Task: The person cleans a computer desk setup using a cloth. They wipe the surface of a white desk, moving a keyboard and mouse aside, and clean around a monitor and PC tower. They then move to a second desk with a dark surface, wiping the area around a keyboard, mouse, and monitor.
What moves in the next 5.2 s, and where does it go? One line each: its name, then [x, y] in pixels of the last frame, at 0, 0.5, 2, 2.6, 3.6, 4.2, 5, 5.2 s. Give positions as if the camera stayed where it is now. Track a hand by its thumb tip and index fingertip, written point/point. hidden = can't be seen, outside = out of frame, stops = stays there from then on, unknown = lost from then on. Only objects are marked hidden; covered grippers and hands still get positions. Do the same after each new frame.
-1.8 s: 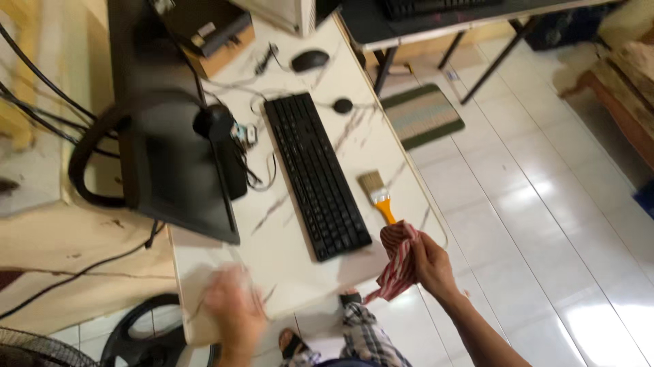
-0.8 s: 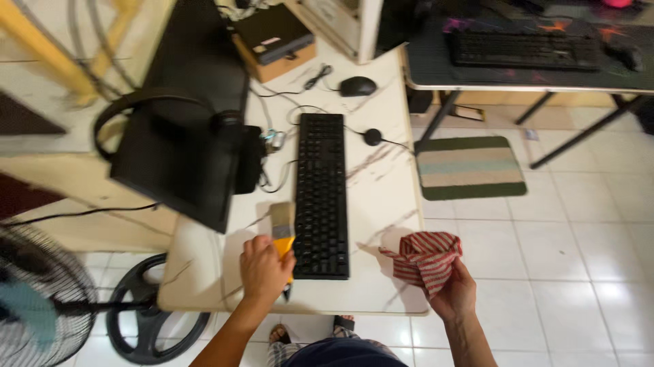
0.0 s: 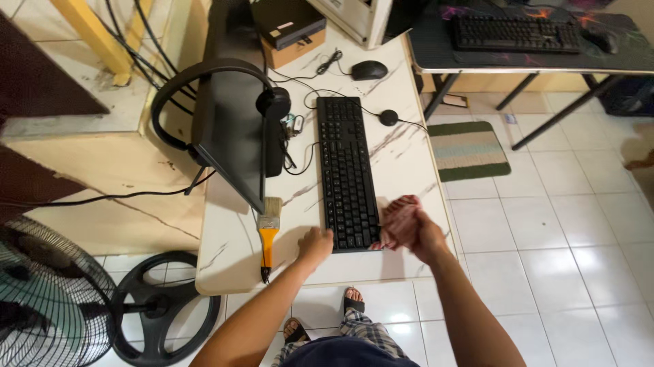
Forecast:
red and white striped cloth: [400, 221] [387, 223] [361, 145] [383, 265] [360, 155] [410, 205] [286, 186] [312, 188]
slim black keyboard: [346, 171] [345, 173] [326, 218] [336, 207] [340, 222] [335, 198] [324, 105] [322, 102]
left hand: [329, 231]/[318, 233] [317, 205]/[328, 209] [286, 243]/[288, 249] [306, 234]/[316, 236] [298, 238]/[317, 247] [299, 199]/[309, 200] [289, 105]/[304, 111] [287, 110]/[293, 115]
right hand: [419, 210]/[399, 209] [404, 211]/[381, 210] [363, 137]/[367, 138] [369, 247]/[369, 242] [344, 142]/[343, 136] [424, 193]/[421, 196] [285, 178]/[281, 164] [317, 167]/[322, 146]

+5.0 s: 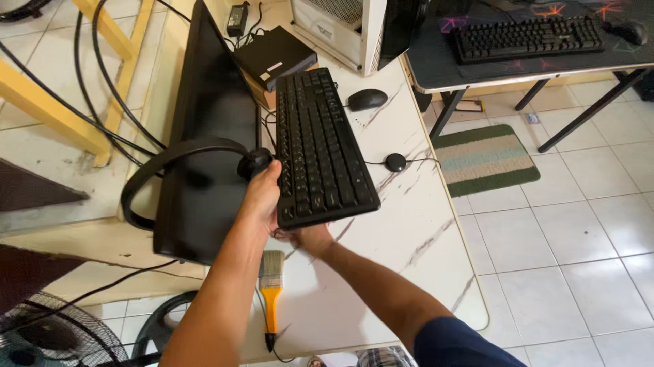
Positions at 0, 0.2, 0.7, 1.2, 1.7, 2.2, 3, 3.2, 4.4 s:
red and white striped cloth: [286, 236] [314, 235] [380, 235] [364, 206] [334, 118] [350, 130] [394, 137] [421, 181] [368, 202]
slim black keyboard: [319, 145] [318, 141] [318, 159] [315, 197] [295, 197] [315, 205] [338, 200] [352, 186] [339, 233]
left hand: [277, 157]/[295, 159] [275, 162]/[284, 163] [281, 174]/[295, 175] [277, 218]/[285, 216] [269, 236]/[274, 234] [281, 248]/[285, 243] [317, 232]/[324, 230] [334, 219]/[334, 228] [168, 162]/[142, 149]
right hand: [284, 228]/[278, 212] [319, 209]/[323, 186] [400, 239]/[390, 222] [351, 225]/[345, 203] [322, 130]/[320, 117] [341, 138]/[344, 129] [388, 145]/[386, 132] [413, 193]/[412, 176] [400, 164]/[367, 163]

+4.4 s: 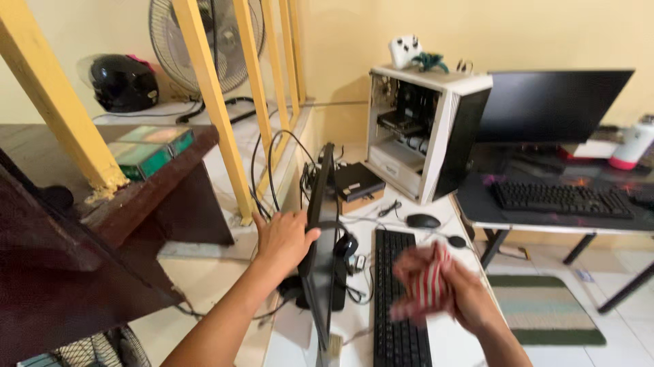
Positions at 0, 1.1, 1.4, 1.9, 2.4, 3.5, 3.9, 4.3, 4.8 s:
red and white striped cloth: [424, 283] [332, 160] [318, 193] [351, 255] [447, 325] outside outside [436, 341] [513, 365]
paintbrush with orange handle: [331, 354] [331, 354] [331, 354] [331, 354] [331, 354] outside outside outside [434, 322]
left hand: [320, 231]/[305, 223] [310, 270]/[307, 278] [310, 284]/[305, 266] [293, 273]/[286, 259] [318, 250]/[309, 237] outside outside outside [447, 340]/[436, 345]
right hand: [447, 259]/[424, 257] [323, 143]/[321, 138] [314, 190]/[322, 190] [357, 239]/[340, 249] [489, 332]/[459, 303] outside outside [441, 349]/[437, 333] outside

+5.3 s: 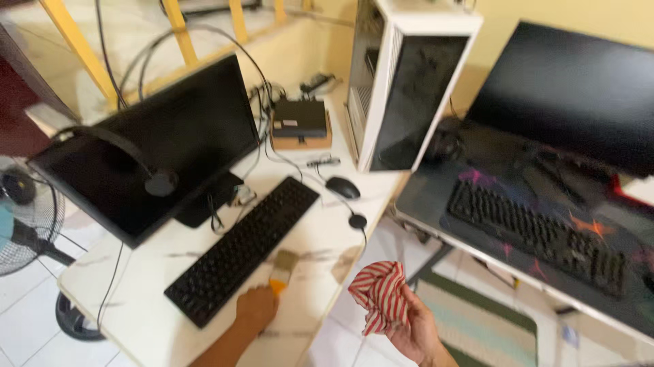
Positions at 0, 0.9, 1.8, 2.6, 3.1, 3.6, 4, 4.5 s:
red and white striped cloth: [380, 296] [311, 86] [299, 104] [348, 126] [369, 183] [321, 157] [342, 171] [311, 156]
paintbrush with orange handle: [279, 277] hidden hidden hidden [274, 259] stops
black wired mouse: [343, 188] [343, 188] [343, 188] [349, 177] [332, 179] [313, 180] [295, 169] [300, 168]
left hand: [278, 298]/[268, 298] [280, 138]/[269, 125] [283, 145]/[270, 127] [347, 163]/[324, 151] [352, 188]/[337, 169] [314, 180]/[306, 176] [289, 170]/[293, 165] [296, 171]/[302, 165]
right hand: [408, 289]/[382, 286] [314, 94]/[314, 78] [301, 115]/[286, 102] [354, 132]/[345, 122] [369, 195]/[361, 182] [311, 162]/[309, 152] [344, 183]/[333, 173] [310, 165]/[299, 154]

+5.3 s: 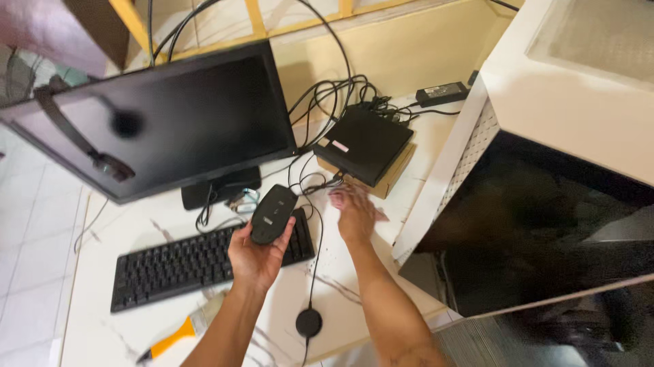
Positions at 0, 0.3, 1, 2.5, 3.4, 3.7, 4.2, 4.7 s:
red and white striped cloth: [349, 197] [348, 274] [333, 264] [341, 266] [344, 238] [367, 248] [395, 319] [379, 334]
black wired mouse: [273, 214] [286, 230] [320, 307] [311, 263] [276, 244] [293, 249] [367, 265] [365, 280]
round black cable controller: [309, 323] [309, 323] [309, 323] [309, 323] [309, 323] [309, 323] [320, 334] [332, 344]
left hand: [248, 224]/[266, 210] [280, 245]/[270, 223] [318, 262]/[341, 260] [297, 251]/[323, 247] [245, 226]/[290, 220] [267, 227]/[303, 224] [357, 248]/[358, 247] [349, 346]/[337, 303]
right hand: [346, 207]/[345, 192] [348, 283]/[344, 256] [332, 286]/[333, 265] [340, 283]/[339, 267] [337, 216]/[342, 197] [365, 232]/[385, 214] [391, 333]/[401, 306] [382, 362]/[381, 330]

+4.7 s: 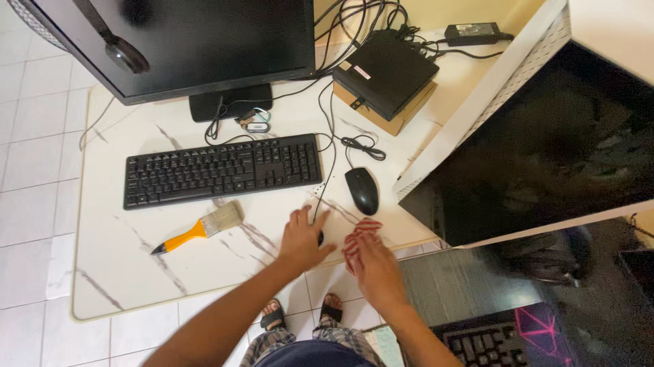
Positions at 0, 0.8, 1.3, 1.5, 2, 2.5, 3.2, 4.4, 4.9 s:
red and white striped cloth: [359, 241] [361, 239] [386, 231] [382, 258] [441, 309] [461, 301] [496, 307] [409, 245] outside
round black cable controller: [318, 238] [286, 212] [278, 214] [278, 214] hidden hidden hidden hidden hidden
left hand: [331, 247]/[326, 211] [291, 225]/[289, 204] [331, 223]/[337, 205] [347, 234]/[355, 221] [403, 278]/[420, 272] [407, 265]/[426, 268] [503, 250]/[531, 252] [457, 199]/[484, 166] outside
right hand: [357, 262]/[361, 238] [350, 260]/[350, 246] [384, 238]/[393, 219] [403, 243]/[406, 238] [407, 313]/[440, 301] [459, 275]/[488, 270] [558, 318]/[577, 306] [462, 217]/[455, 187] unknown

